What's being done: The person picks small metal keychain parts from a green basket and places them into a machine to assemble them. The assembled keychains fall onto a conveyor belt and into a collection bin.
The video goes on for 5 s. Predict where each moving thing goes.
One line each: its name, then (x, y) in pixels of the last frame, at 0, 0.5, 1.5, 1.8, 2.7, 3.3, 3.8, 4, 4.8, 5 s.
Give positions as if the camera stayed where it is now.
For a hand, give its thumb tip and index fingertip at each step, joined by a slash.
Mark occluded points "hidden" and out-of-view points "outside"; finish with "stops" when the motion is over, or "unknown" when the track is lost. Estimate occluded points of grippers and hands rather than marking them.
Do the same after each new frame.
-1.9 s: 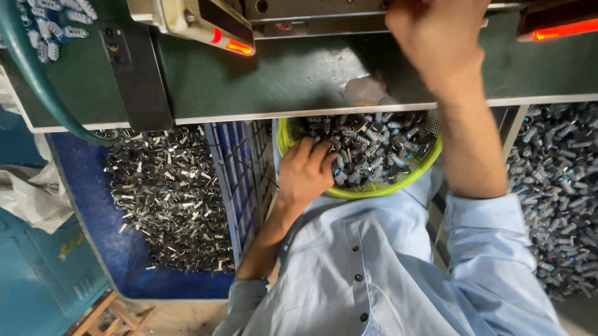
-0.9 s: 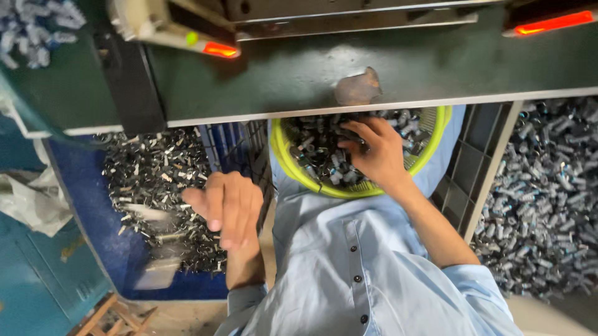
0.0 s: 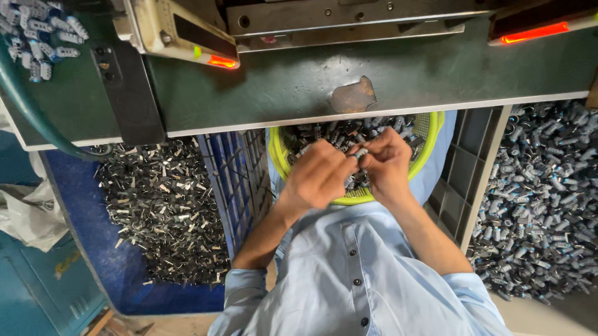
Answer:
gray and blue keychain body: (360, 152) outside outside outside hidden hidden hidden hidden hidden hidden
gray and blue keychain body: hidden hidden (331, 153) (346, 152) outside outside outside outside outside hidden
bunch of black metal keychain clips: hidden hidden (311, 158) (318, 160) (309, 166) hidden hidden hidden (326, 156) (321, 156)
left hand: (349, 173)/(353, 160) (305, 169)/(318, 174) (328, 159)/(321, 150) (333, 158)/(328, 149) (318, 157)/(316, 152) (316, 162)/(324, 155) (331, 149)/(344, 137) (327, 145)/(337, 137) (345, 153)/(339, 147) (337, 152)/(333, 148)
right hand: (359, 150)/(371, 144) (400, 6)/(398, 2) (340, 159)/(341, 154) (357, 149)/(367, 135) outside outside outside (396, 29)/(389, 20) (360, 142)/(362, 130) (352, 143)/(363, 139)

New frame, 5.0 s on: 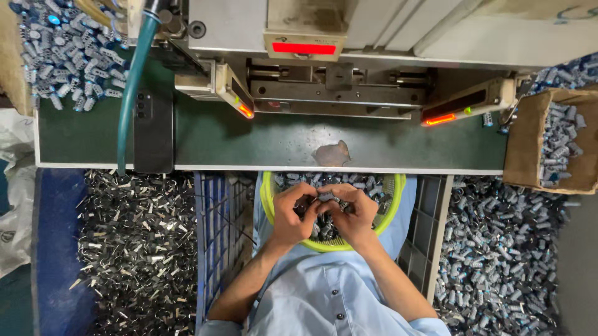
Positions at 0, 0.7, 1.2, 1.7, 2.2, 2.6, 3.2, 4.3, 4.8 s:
gray and blue keychain body: (327, 197) (342, 79) (343, 80) (343, 80) hidden hidden hidden hidden hidden
gray and blue keychain body: hidden hidden hidden hidden hidden hidden hidden (327, 200) (351, 89)
bunch of black metal keychain clips: (304, 203) (302, 201) (168, 258) hidden hidden hidden hidden hidden hidden
left hand: (317, 200)/(314, 196) (314, 203)/(309, 190) (166, 235)/(163, 241) (323, 209)/(328, 196) (279, 198)/(279, 192) (267, 182)/(263, 176) (275, 182)/(268, 173) (296, 221)/(304, 213) (302, 215)/(301, 213)
right hand: (331, 197)/(340, 193) (355, 79)/(343, 64) (345, 205)/(345, 199) (335, 211)/(335, 198) (298, 198)/(304, 183) (303, 120)/(297, 109) unknown

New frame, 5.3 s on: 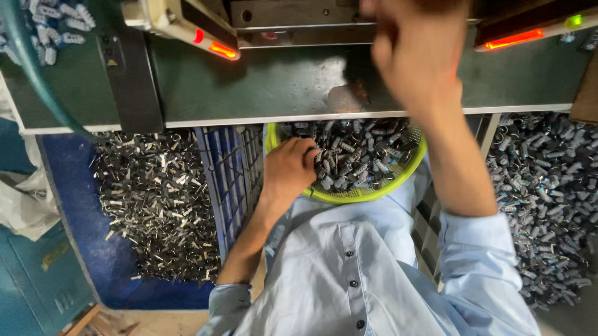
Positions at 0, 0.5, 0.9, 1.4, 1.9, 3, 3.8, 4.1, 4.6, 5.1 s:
gray and blue keychain body: hidden hidden hidden hidden hidden (365, 174) (366, 168) (410, 139) (407, 141) (396, 137)
bunch of black metal keychain clips: hidden hidden hidden hidden (308, 172) (344, 180) (335, 177) (319, 200) (328, 175) (314, 157)
left hand: (314, 149)/(312, 147) (329, 161)/(333, 154) (325, 175)/(324, 168) (351, 161)/(351, 141) (324, 164)/(322, 159) (361, 185)/(360, 167) (355, 173)/(353, 167) (339, 202)/(337, 195) (328, 172)/(331, 169) (316, 163)/(316, 144)
right hand: (394, 29)/(377, 18) (353, 153)/(350, 140) (361, 163)/(357, 143) (363, 159)/(361, 150) (343, 177)/(346, 155) (367, 175)/(372, 171) (375, 156)/(381, 158) (427, 129)/(422, 131) (412, 141)/(412, 134) (390, 142)/(410, 129)

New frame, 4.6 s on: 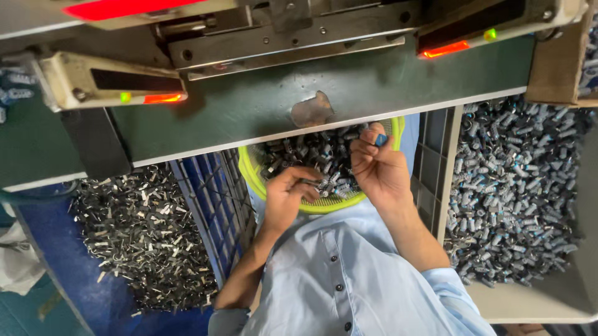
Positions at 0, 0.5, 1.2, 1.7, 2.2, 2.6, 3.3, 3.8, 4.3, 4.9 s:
gray and blue keychain body: (380, 140) (369, 138) hidden hidden hidden (351, 142) outside outside outside hidden
bunch of black metal keychain clips: (308, 185) (293, 168) (298, 179) (297, 172) (299, 172) (306, 168) (262, 169) (260, 170) (258, 172) (255, 175)
left hand: (309, 182)/(311, 178) (296, 174)/(293, 155) (307, 174)/(301, 162) (304, 169)/(303, 156) (309, 172)/(305, 157) (304, 172)/(311, 155) (269, 169)/(266, 155) (265, 158)/(271, 147) (274, 150)/(272, 138) (273, 171)/(267, 163)
right hand: (385, 141)/(383, 133) (363, 144)/(380, 129) (327, 163)/(314, 157) (317, 163)/(322, 151) (331, 154)/(341, 153) (343, 141)/(361, 132) (267, 30)/(260, 16) (264, 89)/(237, 56) (277, 168)/(268, 164) (275, 170)/(283, 159)

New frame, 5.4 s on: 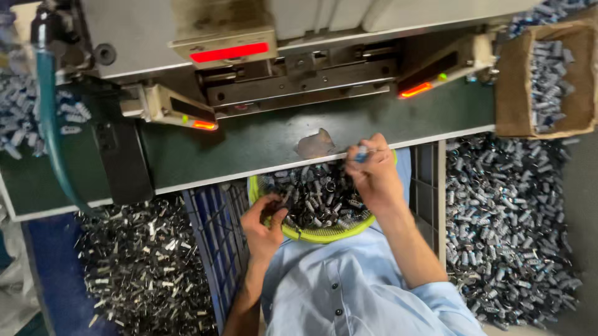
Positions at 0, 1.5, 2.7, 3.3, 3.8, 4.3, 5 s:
gray and blue keychain body: (362, 153) (312, 65) hidden hidden hidden hidden hidden
gray and blue keychain body: hidden hidden hidden (321, 197) (339, 185) (321, 52) (314, 63)
bunch of black metal keychain clips: (271, 212) (299, 209) (300, 211) (295, 210) (298, 208) (289, 222) (297, 210)
left hand: (284, 207)/(279, 200) (316, 207)/(314, 197) (305, 218)/(306, 205) (315, 207)/(310, 191) (313, 203)/(317, 194) (311, 214)/(300, 213) (314, 211)/(302, 189)
right hand: (351, 163)/(360, 152) (328, 191)/(330, 183) (339, 70)/(322, 68) (326, 195)/(321, 187) (341, 177)/(342, 179) (329, 49)/(320, 38) (332, 191)/(337, 189)

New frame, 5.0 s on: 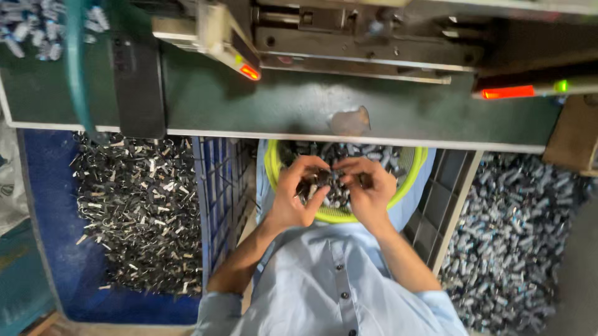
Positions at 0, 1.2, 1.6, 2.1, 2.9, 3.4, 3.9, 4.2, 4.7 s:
gray and blue keychain body: hidden (345, 172) (322, 183) (332, 184) (388, 159) (374, 156) (381, 20) stops
bunch of black metal keychain clips: (311, 185) (283, 185) (293, 188) (311, 188) (302, 186) (289, 186) (288, 187) (289, 185) (307, 189)
left hand: (328, 190)/(322, 165) (307, 190)/(295, 174) (316, 190)/(305, 183) (328, 187)/(324, 177) (322, 188)/(317, 176) (310, 188)/(298, 169) (312, 189)/(300, 175) (316, 188)/(301, 169) (328, 194)/(318, 178)
right hand: (348, 172)/(354, 172) (337, 174)/(349, 163) (325, 191)/(323, 175) (341, 187)/(338, 181) (381, 171)/(395, 151) (372, 156)/(393, 151) (394, 14)/(391, 20) (364, 136)/(358, 130) (336, 185)/(345, 176)

